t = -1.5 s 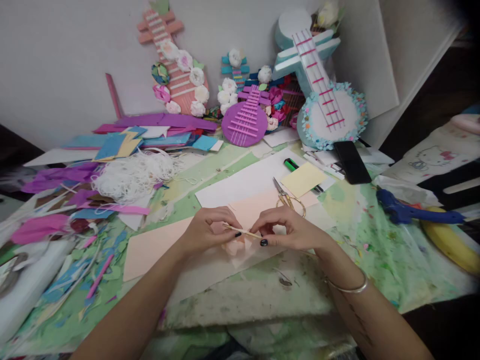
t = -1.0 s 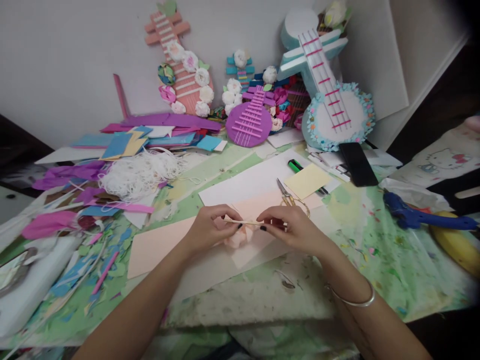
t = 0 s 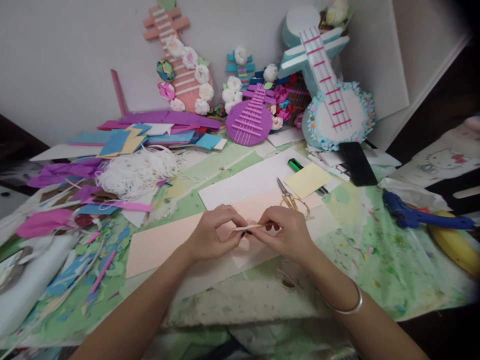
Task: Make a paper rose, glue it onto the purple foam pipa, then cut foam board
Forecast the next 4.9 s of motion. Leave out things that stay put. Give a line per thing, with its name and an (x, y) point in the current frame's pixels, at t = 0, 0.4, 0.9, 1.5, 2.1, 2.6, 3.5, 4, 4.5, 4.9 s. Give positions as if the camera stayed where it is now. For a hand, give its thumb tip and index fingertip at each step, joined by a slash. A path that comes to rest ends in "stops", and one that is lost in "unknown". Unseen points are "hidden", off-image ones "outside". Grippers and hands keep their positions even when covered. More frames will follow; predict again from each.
peach paper rose: (243, 237) (247, 234) (247, 226) (245, 225) (242, 223) (241, 223) (244, 226) (247, 224) stops
left hand: (242, 231)/(248, 230) (243, 229)/(247, 231) (241, 231)/(247, 227) (242, 228)/(247, 218) (241, 226)/(241, 216) (235, 228)/(237, 217) (240, 233)/(244, 225) (240, 233)/(251, 229) (240, 234)/(255, 229) (240, 234)/(257, 228)
right hand: (249, 228)/(264, 230) (253, 228)/(264, 230) (253, 225)/(264, 226) (254, 220)/(265, 223) (251, 221)/(262, 226) (252, 218)/(265, 223) (255, 223)/(267, 223) stops

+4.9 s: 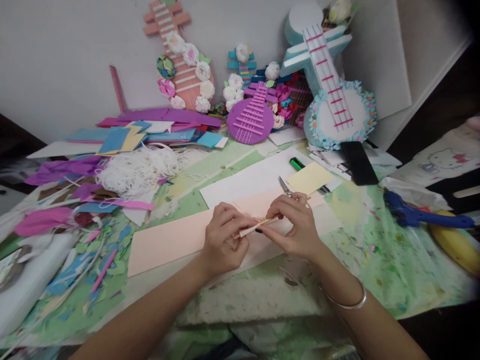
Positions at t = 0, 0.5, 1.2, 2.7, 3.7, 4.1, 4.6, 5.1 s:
left hand: (243, 233)/(261, 226) (244, 233)/(265, 225) (245, 233)/(264, 224) (246, 228)/(261, 222) (245, 223)/(247, 219) (247, 224)/(249, 219) (249, 225)/(250, 219) (252, 225)/(249, 219)

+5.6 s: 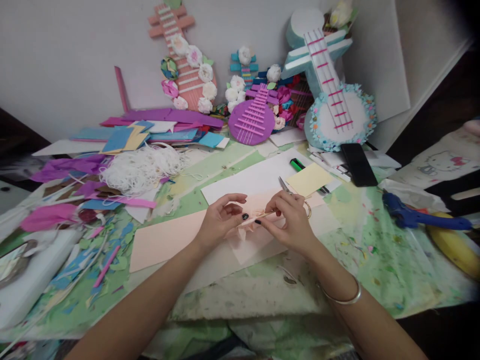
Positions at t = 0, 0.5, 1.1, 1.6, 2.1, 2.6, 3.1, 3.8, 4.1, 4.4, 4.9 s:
thin wooden stick: (259, 218) (258, 217) (257, 218) (257, 217) (257, 217) (256, 217) (256, 217) (266, 209) (298, 185) (261, 194) (249, 199)
left hand: (250, 216)/(247, 201) (249, 212)/(245, 214) (249, 212)/(244, 214) (249, 210)/(244, 214) (247, 212)/(237, 208) (248, 214)/(237, 207) (247, 214)/(238, 212) (242, 207)/(238, 209) (242, 210)/(242, 213) (248, 220)/(246, 220) (245, 218)/(244, 217)
right hand: (260, 216)/(269, 216) (260, 217)/(268, 214) (259, 217)/(268, 216) (258, 217)/(267, 214) (258, 215)/(267, 214) (259, 216)/(268, 213) (259, 216)/(267, 214) (280, 202)/(275, 205) (305, 189)/(295, 192) (251, 216)/(251, 209) (253, 217)/(247, 211)

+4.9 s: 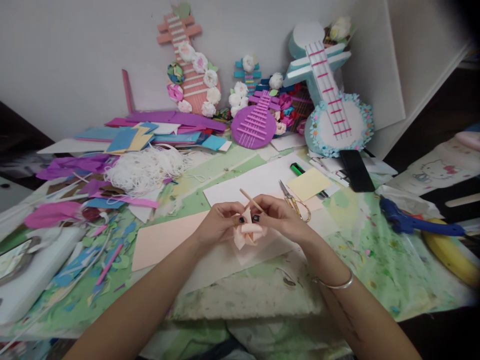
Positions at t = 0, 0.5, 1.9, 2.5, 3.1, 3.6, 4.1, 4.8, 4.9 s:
thin wooden stick: (252, 201) (258, 201) (261, 195) (262, 193) (252, 201) (252, 209) stops
left hand: (247, 219)/(246, 218) (250, 222)/(248, 223) (249, 215)/(244, 214) (247, 214)/(244, 214) (250, 215)/(249, 209) (247, 218)/(247, 214) (246, 219)/(250, 211) (246, 212)/(246, 214) (247, 214)/(247, 213)
right hand: (255, 218)/(250, 212) (253, 220)/(258, 217) (256, 214)/(259, 214) (257, 213)/(261, 213) (264, 207)/(254, 204) (267, 208)/(257, 208) stops

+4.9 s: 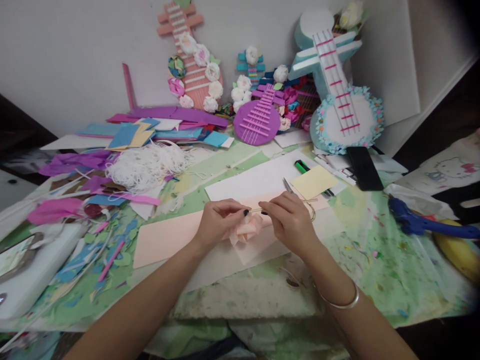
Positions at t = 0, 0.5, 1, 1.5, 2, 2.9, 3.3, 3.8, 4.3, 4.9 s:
peach paper rose: (247, 227) (250, 226) (251, 226) (246, 219) (247, 219) (252, 213) (254, 212) stops
thin wooden stick: (254, 209) (256, 211) (256, 212) (258, 212) (261, 213) (267, 215) stops
left hand: (249, 213)/(249, 212) (246, 214)/(250, 209) (250, 217)/(250, 207) (251, 216)/(252, 210) (250, 218)/(254, 212) (247, 218)/(250, 215) (247, 219)/(256, 218) stops
right hand: (271, 207)/(260, 209) (268, 206)/(264, 208) (266, 208)/(267, 211) (263, 209)/(272, 211) (259, 210)/(275, 215) (261, 215)/(278, 215) (260, 214)/(277, 217) (264, 212)/(277, 215) stops

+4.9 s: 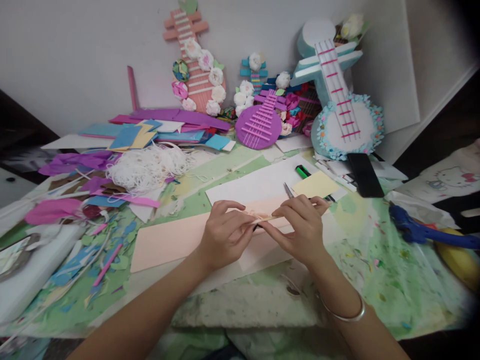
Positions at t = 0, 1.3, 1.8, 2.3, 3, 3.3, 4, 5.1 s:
left hand: (251, 223)/(258, 221) (250, 224)/(257, 222) (246, 221)/(251, 220) (244, 218)/(247, 218) (244, 219)/(248, 222) stops

